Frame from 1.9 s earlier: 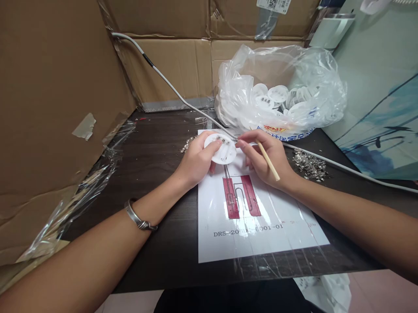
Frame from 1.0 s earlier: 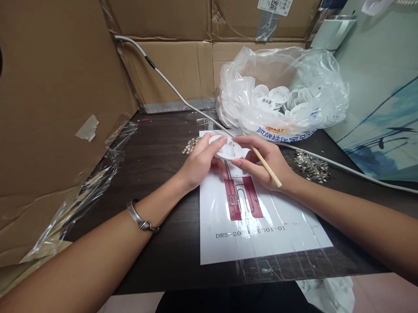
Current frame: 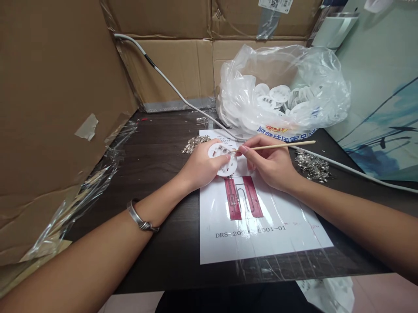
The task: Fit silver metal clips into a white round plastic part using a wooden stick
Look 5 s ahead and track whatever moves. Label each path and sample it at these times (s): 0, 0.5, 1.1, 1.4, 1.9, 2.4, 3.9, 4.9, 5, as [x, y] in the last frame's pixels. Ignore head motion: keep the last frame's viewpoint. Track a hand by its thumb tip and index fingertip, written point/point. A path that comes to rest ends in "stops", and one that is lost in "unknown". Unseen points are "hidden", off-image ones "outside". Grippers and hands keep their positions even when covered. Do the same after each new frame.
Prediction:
white round plastic part: [223, 159] [223, 159] [222, 157] [223, 158] [224, 159] [223, 158] [230, 142] [220, 136] [222, 138]
wooden stick: [276, 146] [273, 148] [272, 145] [272, 144] [271, 144] [270, 143] [275, 161] [273, 152] [269, 157]
left hand: [231, 157]/[227, 157] [232, 155]/[228, 158] [232, 152]/[232, 152] [233, 155]/[230, 154] [232, 155]/[229, 155] [232, 154]/[229, 154] [241, 155]/[236, 137] [233, 152]/[220, 126] [235, 153]/[222, 126]
right hand: [238, 149]/[241, 154] [236, 153]/[238, 154] [236, 149]/[237, 152] [235, 150]/[236, 152] [235, 150]/[238, 154] [234, 151]/[235, 154] [244, 148]/[246, 147] [250, 148]/[249, 136] [246, 152]/[247, 144]

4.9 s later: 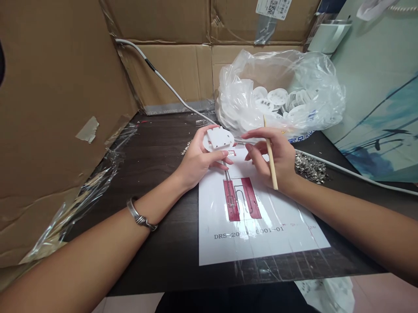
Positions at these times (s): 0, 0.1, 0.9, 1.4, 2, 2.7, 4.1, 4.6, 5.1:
wooden stick: [270, 155] [266, 159] [259, 165] [258, 164] [255, 166] [240, 152] [241, 146] [244, 148] [245, 149]
left hand: [231, 155]/[219, 129] [233, 155]/[220, 129] [235, 157]/[223, 133] [235, 159]/[224, 134] [234, 157]/[224, 135] [235, 159]/[222, 135] [243, 153]/[224, 127] [245, 155]/[227, 125] [245, 157]/[230, 125]
right hand: [248, 151]/[246, 139] [244, 154]/[245, 146] [240, 156]/[236, 152] [239, 158]/[235, 153] [239, 156]/[233, 153] [250, 149]/[239, 128] [241, 146]/[255, 144] [237, 152]/[255, 145] [238, 153]/[255, 148]

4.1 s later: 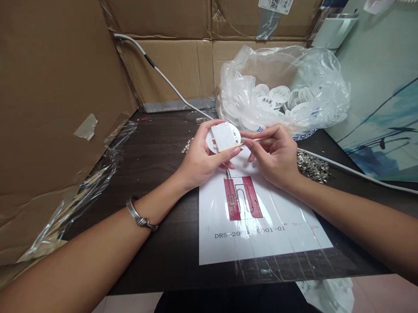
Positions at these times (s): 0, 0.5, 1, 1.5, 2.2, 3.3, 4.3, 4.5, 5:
left hand: [244, 152]/[226, 125] [246, 154]/[228, 123] [246, 156]/[231, 123] [244, 157]/[232, 124] [244, 154]/[237, 128] [239, 163]/[236, 132] [240, 163]/[233, 131] [240, 161]/[231, 130] [243, 158]/[230, 129]
right hand: [243, 144]/[257, 142] [239, 151]/[257, 144] [240, 151]/[256, 147] [238, 150]/[255, 148] [237, 149]/[255, 151] [240, 148]/[255, 148] [241, 143]/[254, 147] [241, 147]/[254, 149] [238, 148]/[253, 150]

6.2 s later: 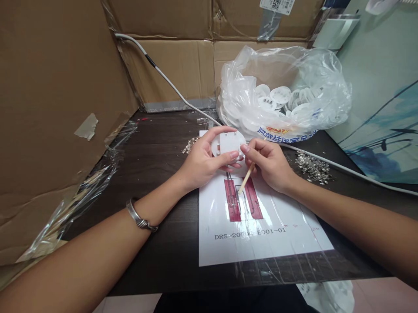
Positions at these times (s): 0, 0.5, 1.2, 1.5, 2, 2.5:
wooden stick: [249, 173] [245, 170] [243, 172] [243, 172] [247, 166] [243, 161]
left hand: [243, 155]/[234, 133] [243, 147]/[235, 125] [240, 148]/[234, 146] [238, 148]/[234, 145] [224, 125]/[232, 136] [220, 122]/[231, 148]
right hand: [240, 146]/[251, 163] [235, 154]/[245, 158] [235, 157]/[236, 154] [234, 157]/[228, 153] [244, 154]/[238, 149] [240, 151]/[237, 148]

